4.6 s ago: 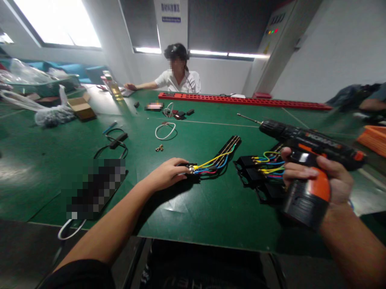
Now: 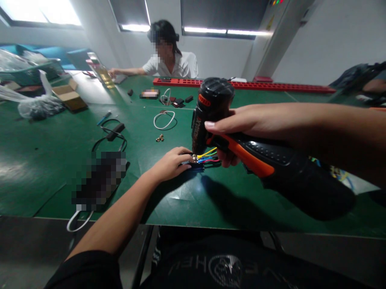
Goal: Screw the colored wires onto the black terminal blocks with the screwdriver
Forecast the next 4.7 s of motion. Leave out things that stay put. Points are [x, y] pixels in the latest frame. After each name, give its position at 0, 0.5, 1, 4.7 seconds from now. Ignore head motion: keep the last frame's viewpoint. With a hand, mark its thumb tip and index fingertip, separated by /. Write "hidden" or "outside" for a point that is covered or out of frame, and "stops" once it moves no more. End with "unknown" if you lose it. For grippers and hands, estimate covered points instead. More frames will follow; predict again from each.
left hand: [190, 165]/[195, 162] [189, 165]/[195, 162] [189, 165]/[195, 162] [190, 166]/[191, 155]

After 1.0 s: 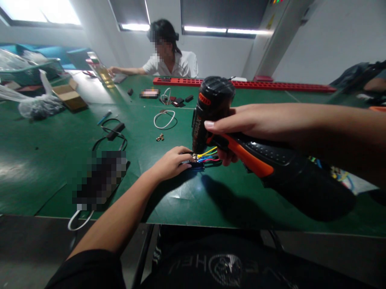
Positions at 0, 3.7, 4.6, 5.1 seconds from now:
left hand: [190, 164]/[195, 162] [191, 165]/[192, 154] stops

